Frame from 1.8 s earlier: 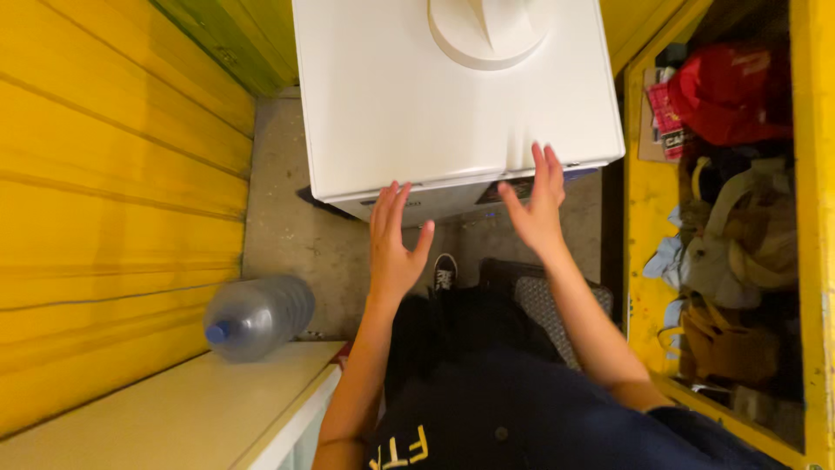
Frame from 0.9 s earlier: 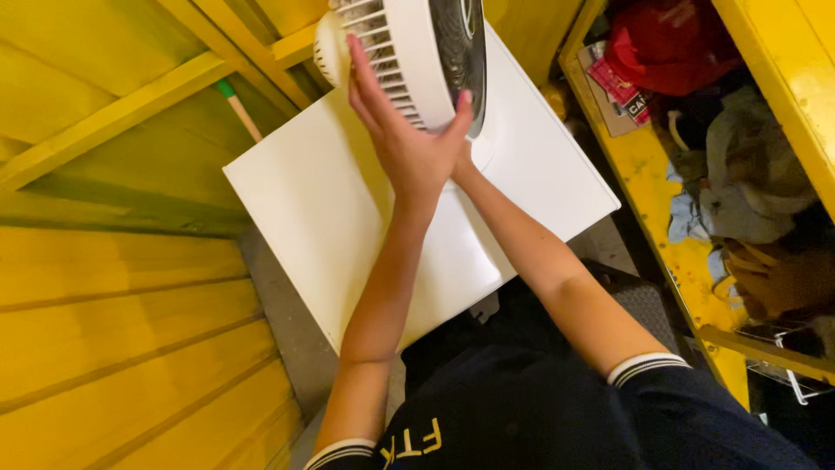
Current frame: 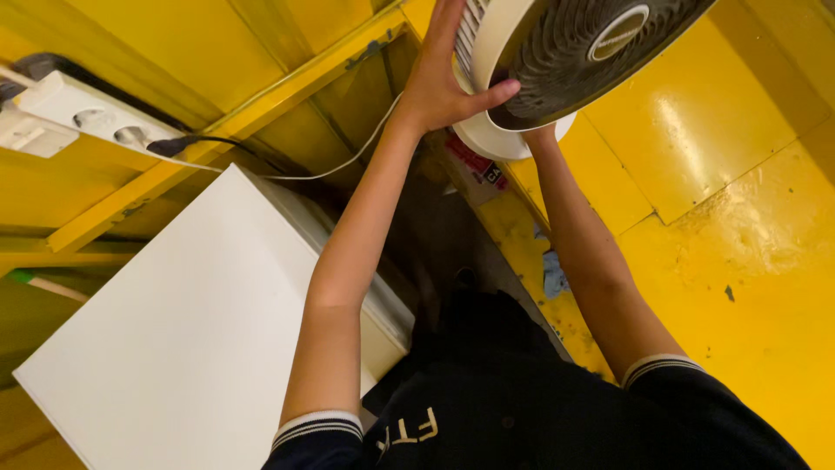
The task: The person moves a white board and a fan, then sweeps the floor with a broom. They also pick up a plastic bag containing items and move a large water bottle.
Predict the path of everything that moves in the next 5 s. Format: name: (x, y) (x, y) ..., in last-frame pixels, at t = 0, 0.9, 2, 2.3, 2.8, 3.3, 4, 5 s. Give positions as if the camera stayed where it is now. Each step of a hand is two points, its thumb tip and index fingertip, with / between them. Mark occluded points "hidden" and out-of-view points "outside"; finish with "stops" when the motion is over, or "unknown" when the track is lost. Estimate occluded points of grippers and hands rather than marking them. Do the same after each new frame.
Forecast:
white table fan: (561, 59) (547, 18) hidden hidden hidden hidden hidden hidden
white mini fridge: (202, 333) (202, 333) (238, 344) (238, 367) (234, 345) (230, 334) (281, 357) (194, 394)
right hand: (514, 87)/(523, 64) (520, 59)/(567, 34) (341, 262)/(370, 259) (359, 280)/(384, 283) (376, 308)/(390, 312) (369, 275)/(389, 288) (418, 305)/(433, 294) (294, 422)/(334, 436)

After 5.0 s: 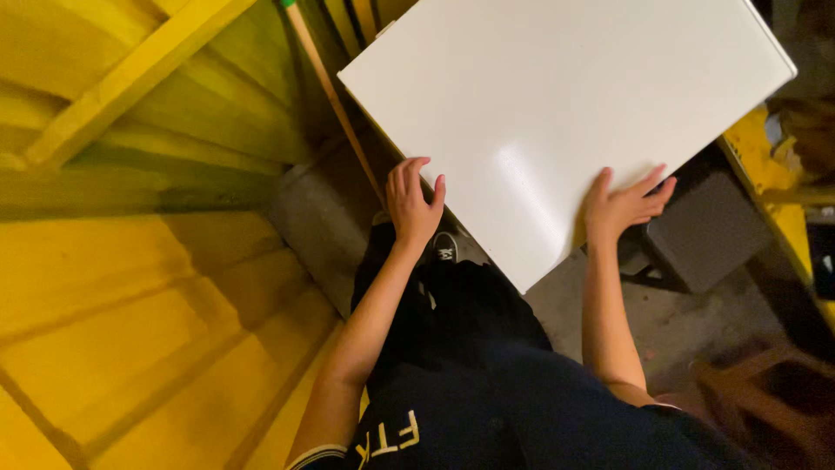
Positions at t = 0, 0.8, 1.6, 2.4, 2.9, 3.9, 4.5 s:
white mini fridge: (561, 98) (525, 101) (511, 109) (527, 108) (523, 83) (532, 79) (551, 88)
left hand: (443, 181)/(427, 165) (417, 181)/(454, 131) (405, 102)/(415, 71) (387, 86)/(396, 75) (380, 29)/(387, 27) (410, 4)/(403, 6) (419, 30)/(428, 28)
right hand: (599, 173)/(659, 174) (432, 201)/(480, 164) (527, 253)/(554, 281) (547, 287)/(541, 290) (512, 262)/(505, 271) (501, 236)/(506, 256) (520, 248)/(520, 264)

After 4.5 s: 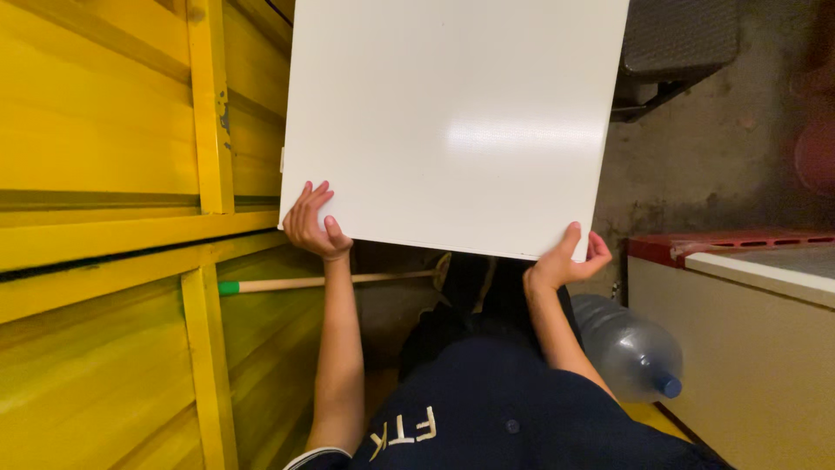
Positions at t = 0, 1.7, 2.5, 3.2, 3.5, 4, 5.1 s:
white mini fridge: (454, 111) (487, 76) (522, 81) (505, 11) outside outside outside
left hand: (331, 210)/(331, 192) (571, 196)/(547, 212) (561, 228)/(550, 228) (581, 229)/(589, 231) (555, 201)/(563, 205) (505, 153)/(511, 165) (569, 139)/(588, 142)
right hand: (575, 225)/(589, 233) outside outside outside outside outside outside

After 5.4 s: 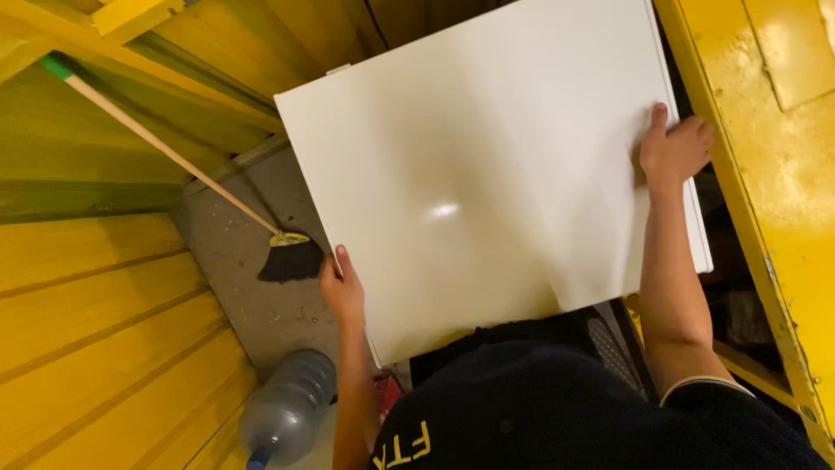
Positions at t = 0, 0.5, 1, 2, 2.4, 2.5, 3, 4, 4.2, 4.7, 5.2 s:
white mini fridge: (496, 163) (488, 148) (482, 150) (487, 163) (472, 135) (463, 129) (428, 114) (411, 169) (412, 155) (431, 124) (424, 111)
left hand: (340, 251)/(345, 269) (322, 239)/(331, 249) (323, 234)/(328, 256) (390, 328)/(396, 331) (365, 309)/(375, 316) (362, 307)/(374, 316) (344, 295)/(352, 297) (276, 292)/(288, 293) (273, 290)/(282, 292) (281, 252)/(289, 255) (316, 234)/(331, 236)
right hand: (658, 119)/(683, 130) (647, 124)/(675, 125) (625, 157)/(676, 128) (669, 190)/(653, 191) (659, 168)/(637, 173) (653, 160)/(634, 168) (608, 119)/(644, 116) (599, 202)/(617, 207) (594, 199)/(605, 211) (614, 168)/(628, 177) (630, 63)/(643, 67)

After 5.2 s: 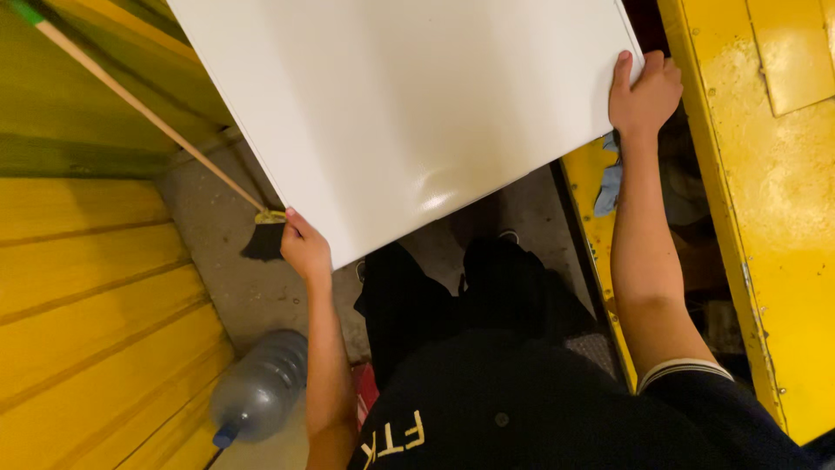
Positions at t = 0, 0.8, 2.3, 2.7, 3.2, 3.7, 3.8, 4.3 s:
white mini fridge: (411, 91) (441, 98) (455, 78) (462, 89) (454, 94) (427, 63) (423, 60) (437, 113)
left hand: (292, 210)/(309, 215) (291, 217)/(301, 219) (323, 230)/(322, 241) (326, 237)/(325, 247) (301, 228)/(303, 241) (298, 211)/(302, 229) (295, 209)/(299, 228) (287, 208)/(287, 225)
right hand: (625, 58)/(639, 64) (648, 130)/(651, 149) (604, 147)/(627, 173) (647, 145)/(702, 150) (633, 114)/(657, 120) (610, 49)/(635, 60) (605, 46)/(632, 56) (603, 76)/(633, 81)

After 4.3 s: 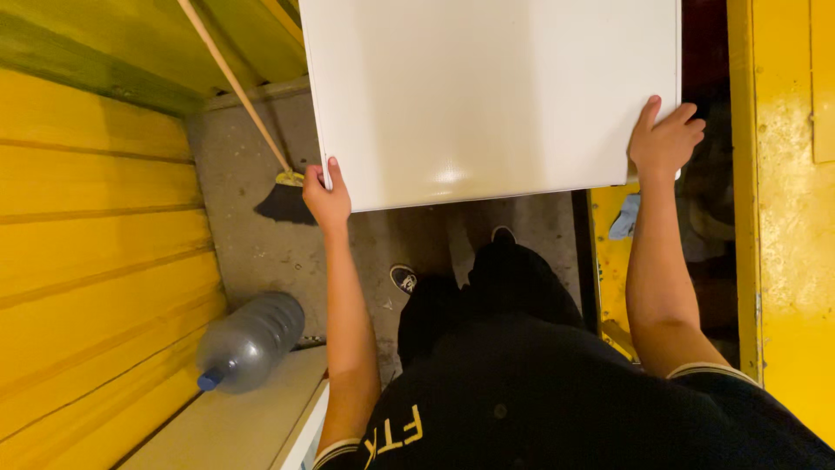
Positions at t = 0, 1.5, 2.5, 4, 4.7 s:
white mini fridge: (496, 91) (312, 116) stops
broom with green-tipped wooden handle: (237, 89) (237, 89) (198, 73) (188, 125) (167, 449)
left hand: (332, 153)/(327, 171) (261, 289)/(225, 283) (284, 251)/(273, 254) (321, 298)/(325, 303) (206, 388)/(212, 389)
right hand: (656, 90)/(682, 101) (275, 290)/(245, 266) outside (162, 25)/outside (172, 434)/(160, 437)

